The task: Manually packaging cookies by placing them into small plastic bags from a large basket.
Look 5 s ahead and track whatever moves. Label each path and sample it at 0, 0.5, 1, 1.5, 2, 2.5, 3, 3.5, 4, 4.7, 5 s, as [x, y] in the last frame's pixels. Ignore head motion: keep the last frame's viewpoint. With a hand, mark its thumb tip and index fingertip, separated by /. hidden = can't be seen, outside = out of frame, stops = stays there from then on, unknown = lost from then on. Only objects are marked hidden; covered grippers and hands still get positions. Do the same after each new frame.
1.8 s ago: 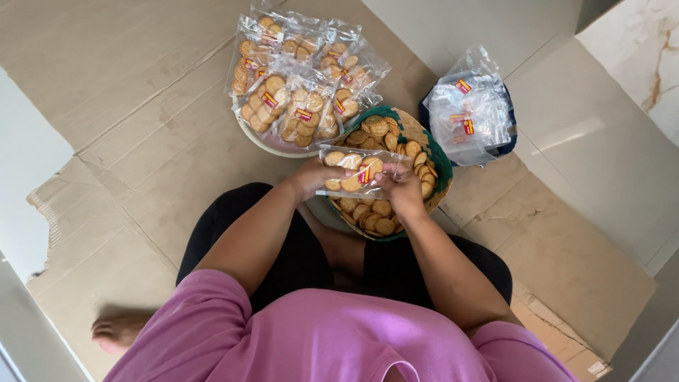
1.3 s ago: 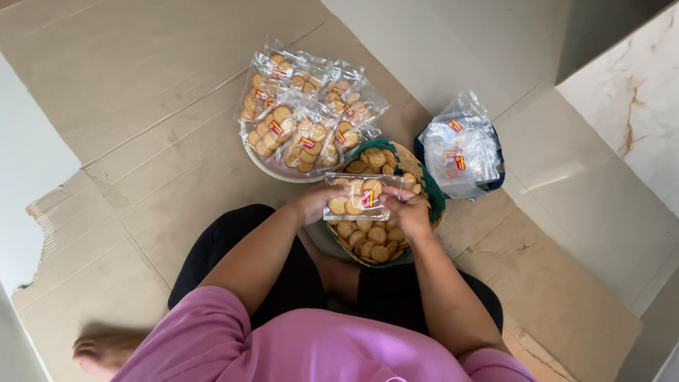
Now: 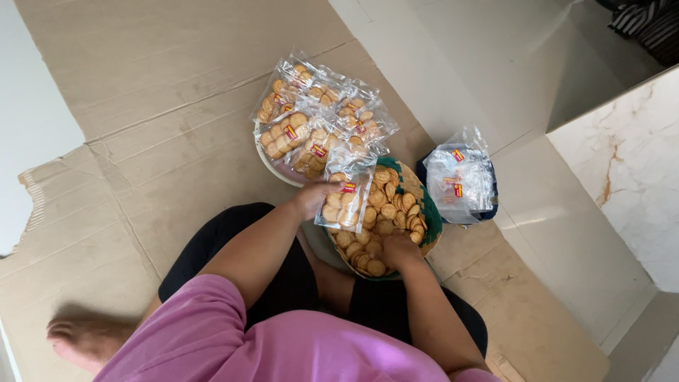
clear plastic bag of cookies: [346, 194] [347, 195] [351, 201] [357, 221] [353, 227] [353, 226] [353, 228] [351, 230] [345, 204] [341, 207] [346, 212]
round golden cookie: hidden hidden [388, 222] [413, 199] [393, 206] [375, 220] [365, 230] [363, 235] hidden hidden hidden
round golden cookie: hidden hidden hidden hidden hidden hidden hidden hidden hidden [389, 212] [401, 198]
left hand: [343, 188]/[342, 184] [344, 190]/[344, 185] [346, 201]/[346, 196] [358, 224]/[363, 214] [354, 231]/[361, 222] [356, 227]/[362, 217] [354, 241]/[365, 221] [356, 239]/[367, 220] [348, 203]/[348, 190] [345, 201]/[343, 192] [344, 211]/[346, 197]
right hand: [377, 254]/[385, 243] [367, 266]/[372, 248] [394, 220]/[395, 213] [419, 201]/[421, 192] [397, 207]/[405, 199] [385, 213]/[380, 210] [371, 230]/[371, 222] [372, 235]/[369, 229] [364, 256]/[366, 243] [392, 214]/[394, 211] [407, 200]/[408, 197]

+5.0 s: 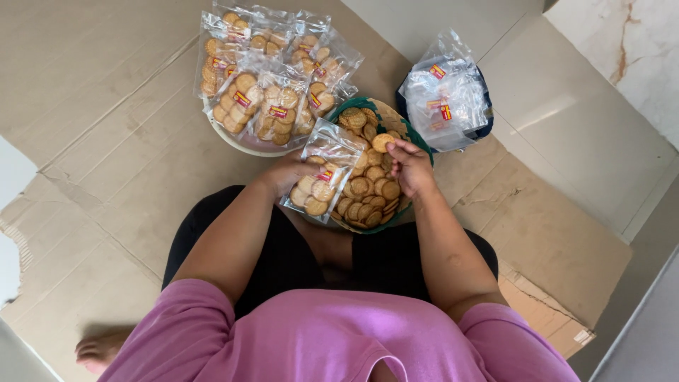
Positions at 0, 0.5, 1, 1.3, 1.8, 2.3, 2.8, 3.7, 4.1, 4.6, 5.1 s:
clear plastic bag of cookies: [325, 173] [330, 192] [330, 191] [333, 193] [333, 196] [333, 180] [320, 160] [326, 185] stops
round golden cookie: [383, 143] [369, 156] [355, 166] [348, 179] [348, 179] [333, 164] [311, 143] [331, 170] stops
round golden cookie: hidden hidden hidden hidden hidden hidden hidden [365, 152] [354, 172] [354, 177] [352, 179]
left hand: [322, 173]/[322, 157] [335, 195]/[338, 182] [338, 196]/[341, 182] [342, 199]/[343, 187] [347, 201]/[348, 191] [338, 179]/[341, 172] [321, 156]/[321, 146] [331, 185]/[337, 169] [332, 186]/[339, 169] [338, 194]/[344, 175] [336, 192]/[341, 172]
right hand: [389, 144]/[391, 140] [371, 159]/[379, 148] [360, 168]/[365, 160] [353, 190]/[355, 173] [356, 180]/[359, 171] [369, 155]/[374, 138] [359, 195]/[354, 181] [369, 155]/[376, 142] [355, 174]/[353, 163] [355, 176]/[358, 160] [352, 182]/[356, 169]

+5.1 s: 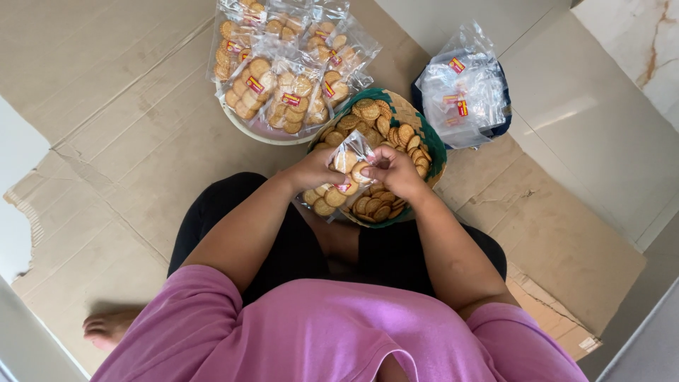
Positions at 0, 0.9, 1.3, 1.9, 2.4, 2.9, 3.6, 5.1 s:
clear plastic bag of cookies: [338, 179] [339, 186] [339, 183] [339, 188] [344, 181] [351, 182] [355, 191] [355, 192]
left hand: [345, 185]/[351, 164] [356, 180]/[356, 167] [353, 162]/[350, 164] [357, 168]/[356, 170] [351, 156]/[353, 153] [340, 147]/[339, 150] [347, 155]/[348, 158] [347, 162]/[348, 161]
right hand: [362, 175]/[366, 162] [364, 178]/[365, 169] [366, 170]/[371, 162] [359, 187]/[362, 176] [368, 163]/[375, 150] [375, 153]/[375, 161] [364, 163]/[367, 162] [366, 161]/[370, 164]

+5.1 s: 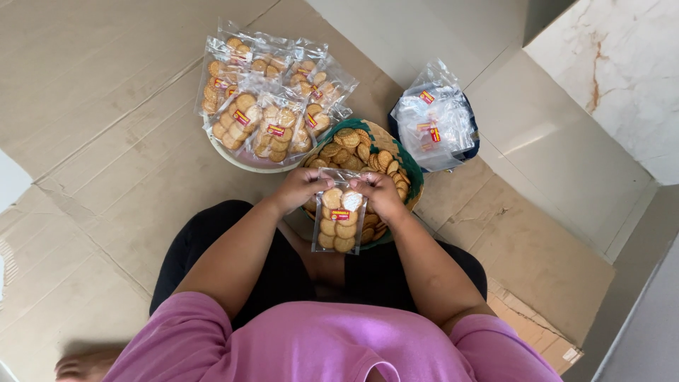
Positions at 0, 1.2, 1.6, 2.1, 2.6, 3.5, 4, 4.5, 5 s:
left hand: [331, 184]/[332, 183] [334, 185]/[333, 182] [331, 184]/[330, 183] [331, 178]/[327, 182] [329, 172]/[327, 174] [326, 173]/[325, 172] [325, 168]/[325, 168] [331, 170]/[331, 171] [335, 171]/[330, 175]
right hand: [349, 183]/[353, 185] [352, 179]/[356, 181] [352, 179]/[356, 183] [359, 176]/[363, 181] [361, 179]/[368, 184] [356, 184]/[360, 184] [353, 181]/[359, 190] [365, 177]/[368, 183] [357, 177]/[360, 183]

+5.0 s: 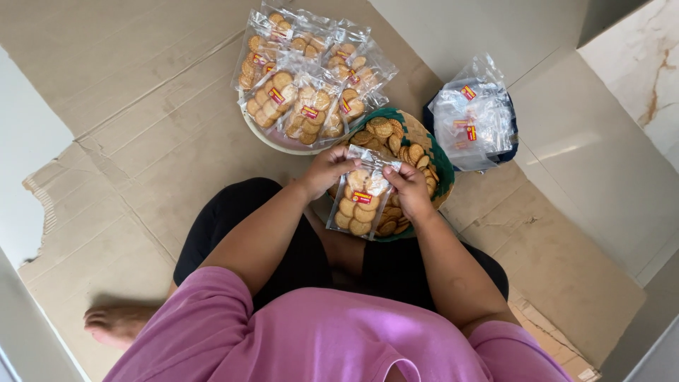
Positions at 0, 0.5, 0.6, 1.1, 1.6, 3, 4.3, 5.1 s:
clear plastic bag of cookies: [362, 193] [359, 193] [359, 193] [355, 178] [287, 106] [302, 113] [317, 108] [317, 108]
empty clear plastic bag with red label: [468, 97] [468, 97] [468, 97] [468, 97] [468, 97] [468, 97] [468, 97] [516, 93]
pile of filled cookie bags: [312, 76] [312, 76] [312, 76] [312, 76] [312, 76] [320, 65] [336, 63] [336, 63]
left hand: [361, 159]/[356, 163] [354, 159]/[353, 160] [352, 159]/[353, 160] [348, 150]/[349, 148] [283, 114]/[276, 90] [263, 71]/[247, 64] [278, 85]/[251, 59] [334, 264]/[334, 241]
right hand: [384, 168]/[386, 174] [382, 168]/[387, 175] [384, 166]/[388, 174] [359, 197]/[364, 198] [367, 190]/[365, 186] [288, 146]/[290, 146] [374, 116]/[378, 104] [469, 114]/[476, 99]

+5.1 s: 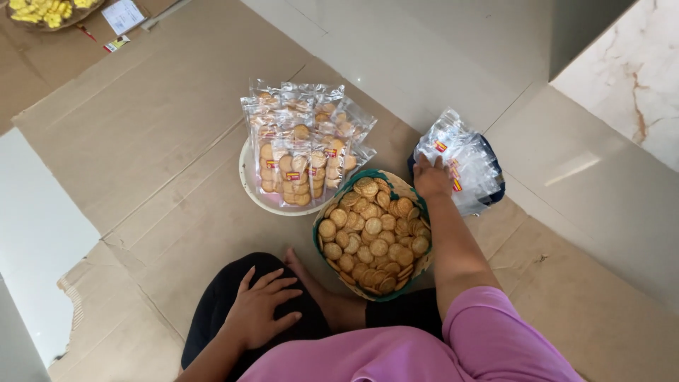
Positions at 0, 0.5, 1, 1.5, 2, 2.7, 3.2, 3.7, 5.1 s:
empty clear plastic bag with red label: [443, 145] [445, 154] [435, 182] [460, 217] [397, 233] [334, 260] [334, 265] [350, 247] [329, 253]
left hand: [297, 316]/[298, 294] [297, 280]/[297, 270] [294, 280]/[296, 273] [261, 300]/[266, 281] [309, 264]/[325, 244] [332, 220]/[358, 223] [348, 230]/[375, 232] [353, 239]/[372, 230] [314, 237]/[341, 250]
right hand: [417, 167]/[422, 154] [432, 171]/[435, 168] [423, 207]/[420, 192] [492, 256]/[488, 244] [430, 275]/[423, 263] [366, 273]/[373, 232] [363, 256]/[375, 250] [381, 247]/[390, 238] [383, 251]/[379, 244]

